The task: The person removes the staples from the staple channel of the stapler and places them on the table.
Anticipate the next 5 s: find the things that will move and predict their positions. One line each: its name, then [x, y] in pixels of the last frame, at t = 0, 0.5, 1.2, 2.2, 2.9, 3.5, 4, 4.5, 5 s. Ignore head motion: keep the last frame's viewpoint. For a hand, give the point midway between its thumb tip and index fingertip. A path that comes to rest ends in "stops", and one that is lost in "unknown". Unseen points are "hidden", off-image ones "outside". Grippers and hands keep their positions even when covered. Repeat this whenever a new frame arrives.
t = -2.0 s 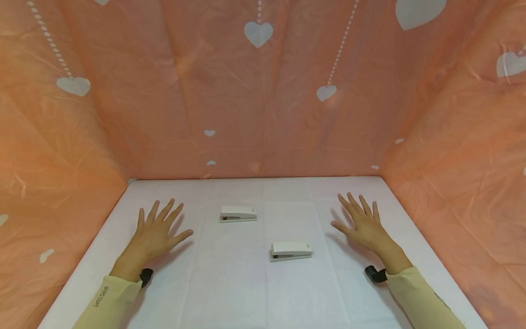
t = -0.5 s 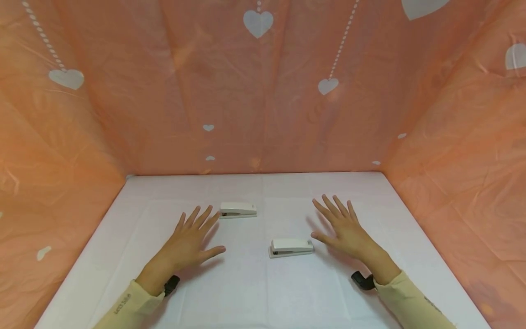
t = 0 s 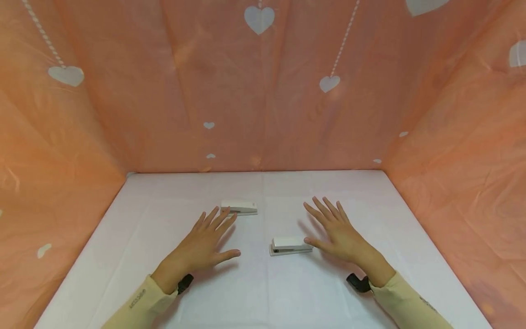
left hand: [234, 235] [250, 234] [265, 240] [268, 250] stops
right hand: [302, 224] [294, 229] [286, 241] [278, 244] [278, 245] [285, 238] [297, 233] [305, 232] [320, 230]

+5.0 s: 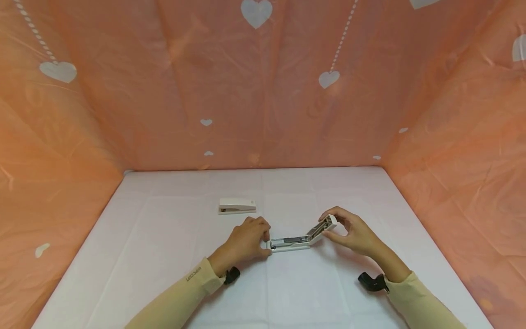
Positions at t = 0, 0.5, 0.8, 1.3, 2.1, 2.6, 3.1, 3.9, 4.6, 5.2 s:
right hand: [319, 228] [327, 231] [329, 234] [327, 235] [297, 237] [289, 244] [285, 247] [284, 246] [283, 241] [279, 240]

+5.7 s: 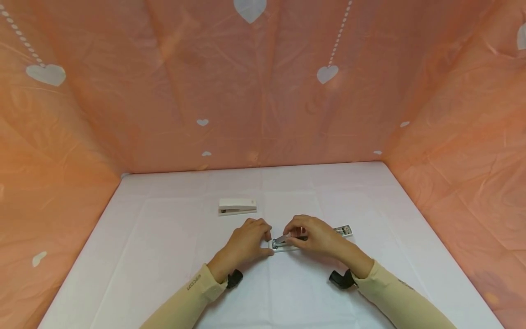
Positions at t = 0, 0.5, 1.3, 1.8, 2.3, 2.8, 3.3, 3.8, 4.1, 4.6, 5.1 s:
silver strip of staples: [281, 239] [288, 238] [290, 253] [290, 261] stops
left hand: [269, 248] [268, 249] [269, 249] [268, 249] [268, 249] [268, 249] [268, 249] [257, 241] [240, 234] [215, 222] [215, 211]
right hand: [284, 239] [290, 239] [292, 253] [291, 260] [292, 263] [295, 264] [294, 264] [286, 247] [278, 235] [265, 223] [251, 212]

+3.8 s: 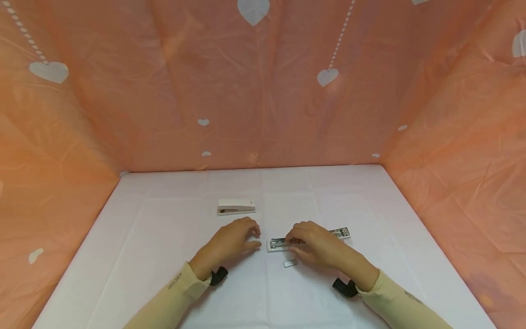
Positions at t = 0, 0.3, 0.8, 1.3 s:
left hand: [256, 241] [239, 234] [214, 222] [214, 211]
right hand: [285, 248] [277, 236] [264, 223] [250, 212]

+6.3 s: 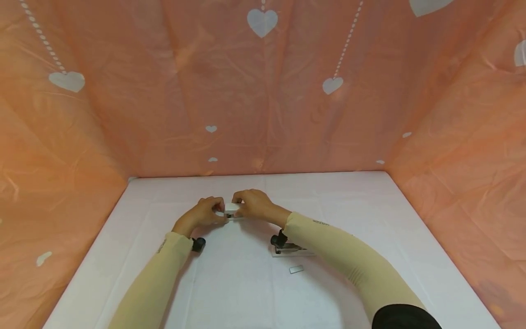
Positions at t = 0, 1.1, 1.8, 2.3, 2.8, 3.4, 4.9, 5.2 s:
white stapler: [233, 211] [244, 211] [247, 212] [250, 212] [251, 212] [252, 212] [243, 213] [241, 214]
right hand: [231, 211] [241, 202] [254, 198] [267, 200] [275, 202] [280, 206] [243, 211] [240, 214]

